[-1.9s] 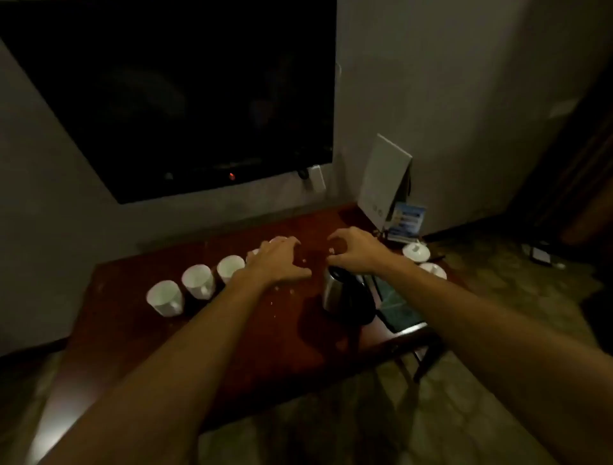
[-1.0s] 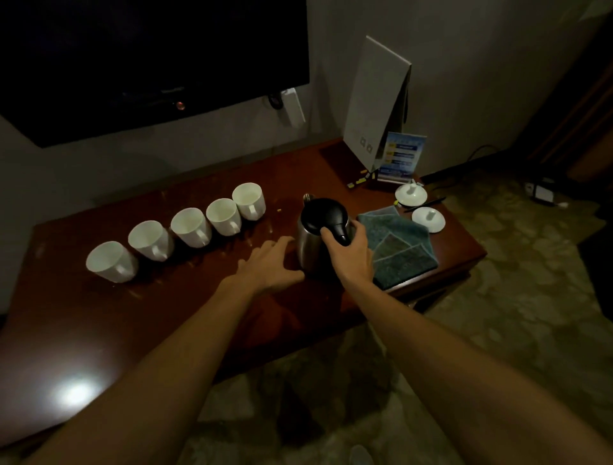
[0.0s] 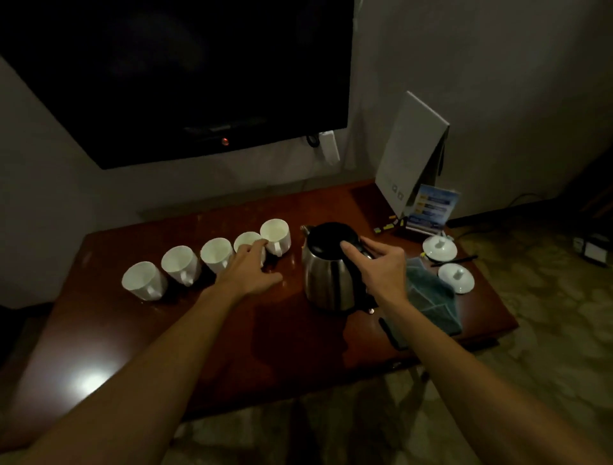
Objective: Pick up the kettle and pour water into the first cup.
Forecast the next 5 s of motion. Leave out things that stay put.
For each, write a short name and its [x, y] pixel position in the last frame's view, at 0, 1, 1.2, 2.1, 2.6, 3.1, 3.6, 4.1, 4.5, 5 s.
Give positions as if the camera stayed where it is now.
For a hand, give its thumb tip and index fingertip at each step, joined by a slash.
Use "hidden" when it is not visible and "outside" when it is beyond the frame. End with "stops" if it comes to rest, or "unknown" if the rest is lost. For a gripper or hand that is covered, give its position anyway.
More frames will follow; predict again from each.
steel kettle with black lid: [334, 267] [317, 210] [323, 210] [329, 219] [330, 231] [334, 212] [345, 165] [335, 153] [335, 158] [340, 156]
white ceramic cup: [276, 236] [276, 236] [276, 236] [287, 238] [287, 238] [288, 224] [281, 197] [275, 198] [275, 204] [278, 208]
left hand: [281, 275]/[266, 239] [288, 238]/[274, 239] [295, 243]/[273, 240] [298, 242]/[271, 231] [296, 242]/[269, 231] [300, 230]/[274, 211] [290, 211]/[267, 177] [283, 210]/[258, 174] [287, 215]/[261, 182] [290, 223]/[263, 188]
right hand: [345, 248]/[357, 240] [333, 210]/[341, 201] [339, 210]/[344, 201] [345, 217]/[350, 208] [349, 230]/[354, 217] [353, 210]/[356, 196] [355, 141]/[353, 137] [344, 123]/[339, 120] [346, 131]/[340, 129] [350, 131]/[343, 128]

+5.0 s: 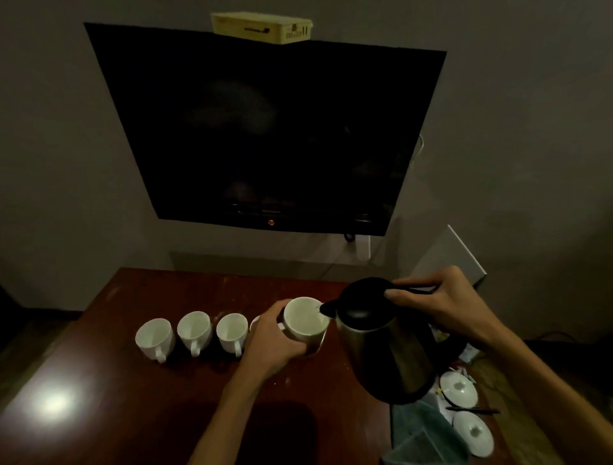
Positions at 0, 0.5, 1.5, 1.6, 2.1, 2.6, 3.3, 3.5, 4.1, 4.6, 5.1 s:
steel kettle with black lid: [385, 340] [385, 347] [384, 354] [385, 355] [384, 359] [382, 361] stops
white ceramic cup: [306, 320] [303, 325] [302, 330] [301, 332] [301, 334] stops
left hand: [315, 346]/[297, 302] [315, 350]/[294, 305] [313, 355]/[290, 309] [313, 357]/[291, 311] [314, 359]/[293, 314] [311, 363]/[291, 315] [316, 363]/[293, 317] stops
right hand: [395, 296]/[387, 282] [394, 304]/[387, 289] [395, 313]/[385, 295] [397, 313]/[387, 295] [394, 316]/[384, 299] [392, 319]/[383, 301] stops

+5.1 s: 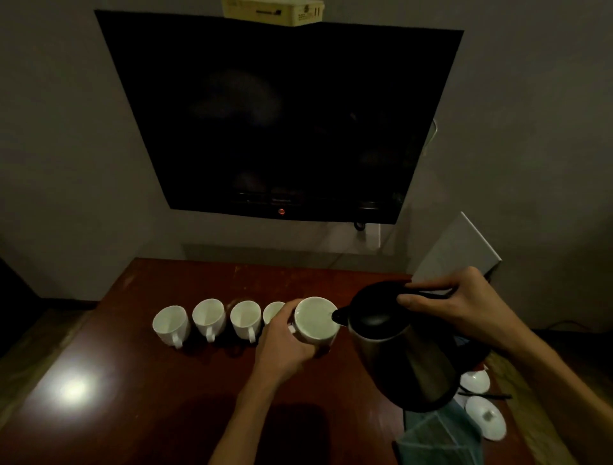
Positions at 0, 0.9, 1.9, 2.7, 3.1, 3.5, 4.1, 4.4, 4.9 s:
steel kettle with black lid: [401, 345] [403, 349] [403, 345] [405, 353] [404, 356] [405, 354] [397, 353] [394, 353] [375, 354]
right hand: [409, 303]/[400, 287] [412, 306]/[402, 291] [411, 301]/[402, 288] [412, 307]/[403, 292] [410, 312]/[403, 297] [412, 308]/[404, 293] [416, 314]/[407, 297] [413, 321]/[407, 303] [401, 348]/[405, 330]

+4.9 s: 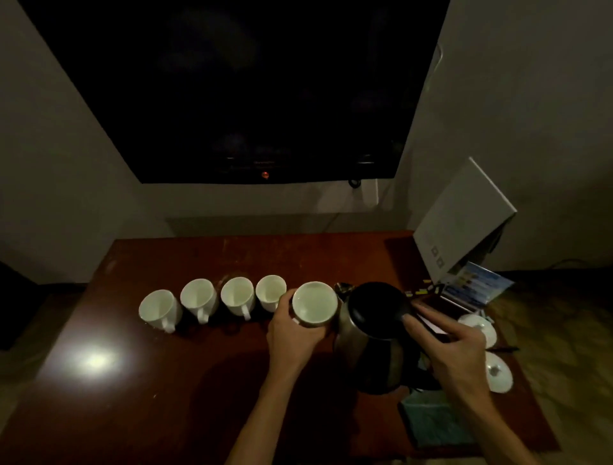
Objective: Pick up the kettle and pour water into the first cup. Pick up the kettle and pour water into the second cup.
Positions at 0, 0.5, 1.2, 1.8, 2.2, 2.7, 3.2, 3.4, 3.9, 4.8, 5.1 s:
steel kettle with black lid: [375, 336] [374, 334] [373, 331] [372, 324] [371, 323] [371, 323] [370, 323] [371, 323] [371, 329] [381, 302] [392, 304]
white ceramic cup: [314, 305] [326, 304] [326, 288] [324, 287] [326, 293] stops
white ceramic cup: [271, 291] [271, 291] [271, 291] [271, 291] [271, 291] [272, 289] [273, 289] [280, 293] [288, 314] [299, 273] [298, 276]
left hand: [336, 322]/[302, 288] [342, 315]/[315, 293] [339, 295]/[313, 283] [341, 293]/[306, 281] [302, 309]/[271, 309] [297, 291]/[259, 289] [294, 287]/[261, 284] [300, 293]/[269, 287] [310, 321]/[283, 301] [311, 299]/[295, 255] [309, 304]/[292, 254]
right hand: [405, 328]/[409, 305] [395, 330]/[408, 316] [395, 332]/[408, 318] [390, 329]/[407, 313] [389, 327]/[406, 313] [392, 327]/[409, 314] [390, 327]/[406, 314] [390, 326]/[405, 313] [391, 332]/[403, 314] [406, 264]/[400, 245] [409, 255]/[398, 236]

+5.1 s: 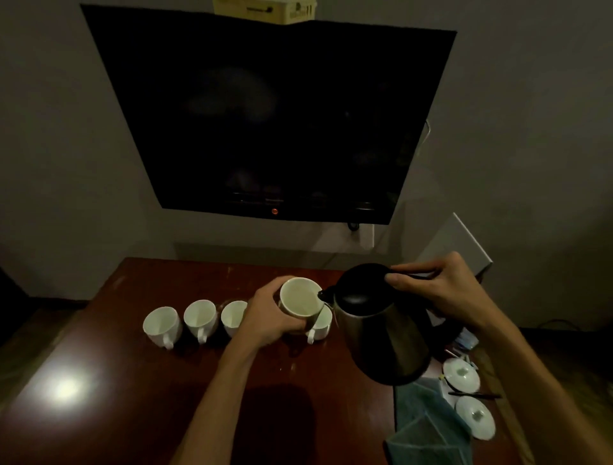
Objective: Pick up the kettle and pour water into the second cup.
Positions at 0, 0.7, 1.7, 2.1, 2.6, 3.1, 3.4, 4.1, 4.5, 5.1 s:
white ceramic cup: [301, 300] [308, 308] [302, 305] [302, 308] [301, 312] [303, 316] stops
left hand: [310, 324]/[299, 279] [317, 330]/[307, 286] [313, 327]/[300, 285] [313, 330]/[300, 288] [314, 334]/[299, 293] [317, 338]/[302, 296] stops
right hand: [395, 282]/[387, 268] [390, 274]/[382, 268] [378, 269]/[372, 265] [380, 273]/[371, 267] [376, 277]/[370, 269] [376, 282]/[370, 275] stops

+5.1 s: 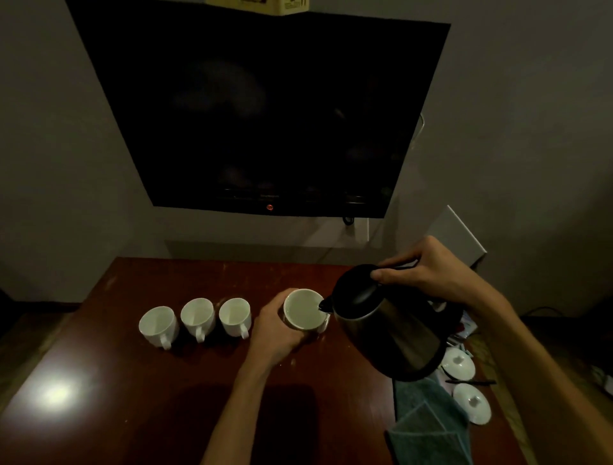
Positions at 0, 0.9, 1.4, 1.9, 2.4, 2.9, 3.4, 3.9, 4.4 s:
steel kettle with black lid: [388, 322] [387, 326] [388, 329] [387, 327] [384, 328] [383, 330] [384, 332] [369, 330] [344, 336]
white ceramic cup: [305, 312] [304, 316] [304, 317] [302, 315] [301, 318] [299, 318] [301, 322] [294, 318] [278, 322]
left hand: [320, 332]/[306, 293] [325, 335]/[307, 297] [325, 336]/[310, 299] [317, 336]/[305, 299] [320, 337]/[307, 301] [317, 340]/[305, 304] [320, 343]/[304, 305] [314, 339]/[298, 302] [294, 335]/[271, 309]
right hand: [378, 275]/[372, 271] [377, 278]/[372, 275] [380, 280]/[372, 277] [377, 278]/[372, 274] [374, 280]/[368, 275] [371, 281]/[366, 276] [372, 284]/[366, 280] [382, 290]/[376, 278] [368, 318]/[370, 304]

